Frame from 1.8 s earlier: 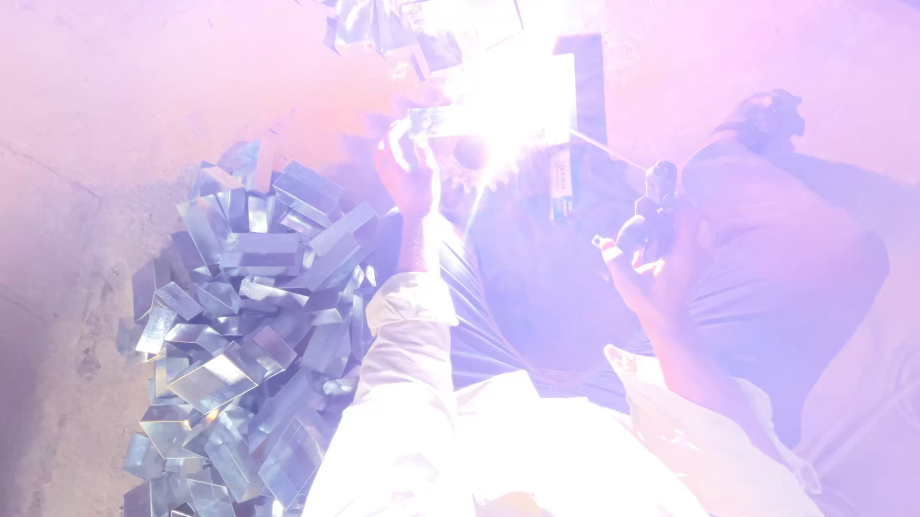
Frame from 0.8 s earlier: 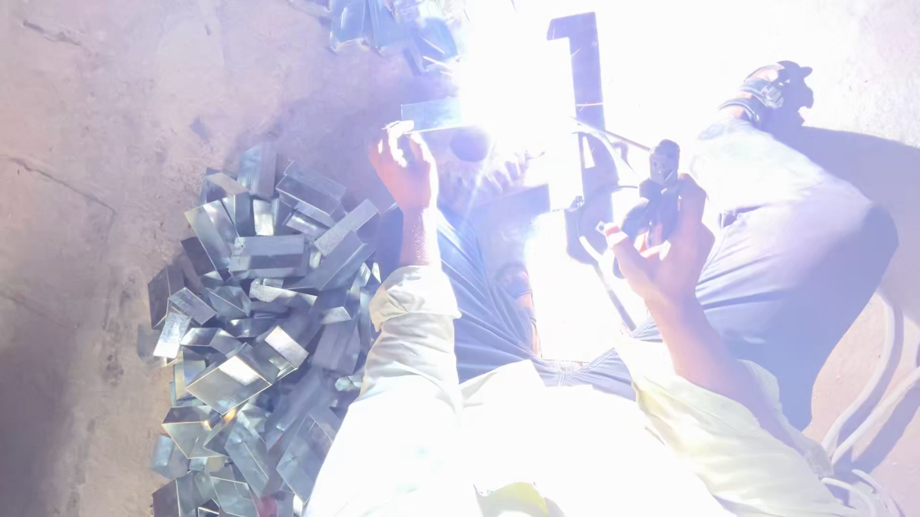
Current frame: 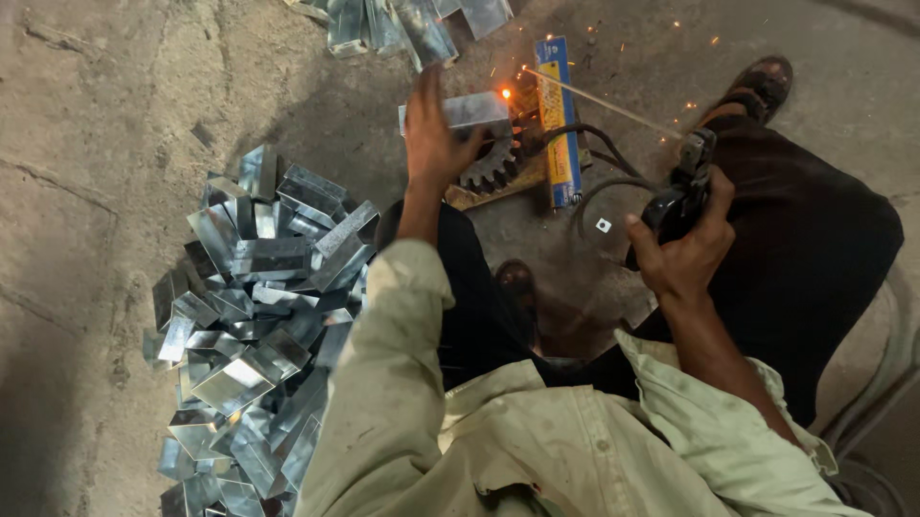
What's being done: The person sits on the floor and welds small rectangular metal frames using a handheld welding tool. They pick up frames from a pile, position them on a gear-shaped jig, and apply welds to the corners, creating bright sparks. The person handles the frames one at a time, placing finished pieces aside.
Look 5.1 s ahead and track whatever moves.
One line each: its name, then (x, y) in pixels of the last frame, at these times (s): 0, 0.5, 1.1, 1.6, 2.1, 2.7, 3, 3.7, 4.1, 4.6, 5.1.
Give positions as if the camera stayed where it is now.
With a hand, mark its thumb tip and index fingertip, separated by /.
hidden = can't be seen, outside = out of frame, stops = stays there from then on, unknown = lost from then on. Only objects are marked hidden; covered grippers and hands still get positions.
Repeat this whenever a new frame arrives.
rectangular shiny metal frame: (457, 113) (434, 81) (453, 99) (455, 97) (455, 100) (455, 96) (458, 97) (472, 95) (478, 106) (477, 111) (475, 115)
black welding electrode holder with rod: (678, 198) (672, 200) (648, 206) (660, 201) (647, 204) (652, 198) (685, 195) (688, 197) (691, 197) (661, 202) (667, 191)
left hand: (475, 127)/(440, 73) (431, 89)/(423, 83) (446, 115)/(442, 116) (433, 150)/(431, 145) (435, 152)/(431, 146) (436, 146)/(434, 144) (439, 137)/(440, 139) (476, 128)/(475, 117) (454, 98)/(468, 94) (473, 117)/(466, 90) (429, 117)/(425, 107)
right hand: (627, 211)/(697, 172) (626, 211)/(688, 173) (603, 223)/(662, 170) (610, 223)/(677, 169) (606, 221)/(662, 172) (610, 226)/(655, 186) (638, 217)/(701, 174) (641, 209)/(703, 167) (645, 212)/(709, 175) (618, 221)/(683, 167) (619, 214)/(683, 168)

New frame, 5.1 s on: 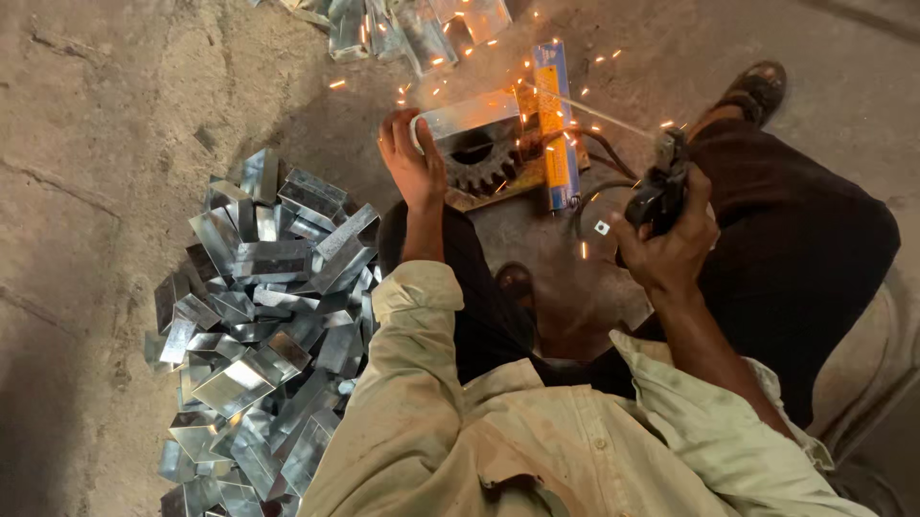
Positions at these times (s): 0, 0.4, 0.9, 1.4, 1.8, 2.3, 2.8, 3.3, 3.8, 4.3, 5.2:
rectangular shiny metal frame: (466, 116) (464, 117) (458, 116) (464, 115) (417, 56) (441, 99) (443, 100) (445, 103) (444, 102) (423, 105) hidden
black welding electrode holder with rod: (658, 188) (649, 193) (651, 189) (671, 184) (666, 185) (632, 192) (634, 190) (636, 188) (637, 185) (631, 164) (687, 172)
left hand: (420, 121)/(415, 111) (419, 121)/(414, 109) (420, 119)/(416, 108) (479, 112)/(432, 67) (440, 87)/(423, 82) (441, 105)/(436, 104) (437, 151)/(438, 146) (429, 150)/(429, 147) (430, 151)/(430, 147) (418, 152)/(419, 146) (385, 41)/(377, 39)
right hand: (611, 212)/(674, 164) (607, 210)/(669, 156) (610, 216)/(662, 164) (619, 202)/(687, 162) (622, 201)/(687, 158) (593, 212)/(649, 158) (594, 212)/(642, 163) (595, 207)/(655, 147) (596, 206)/(658, 147) (595, 197)/(634, 141) (642, 192)/(700, 150)

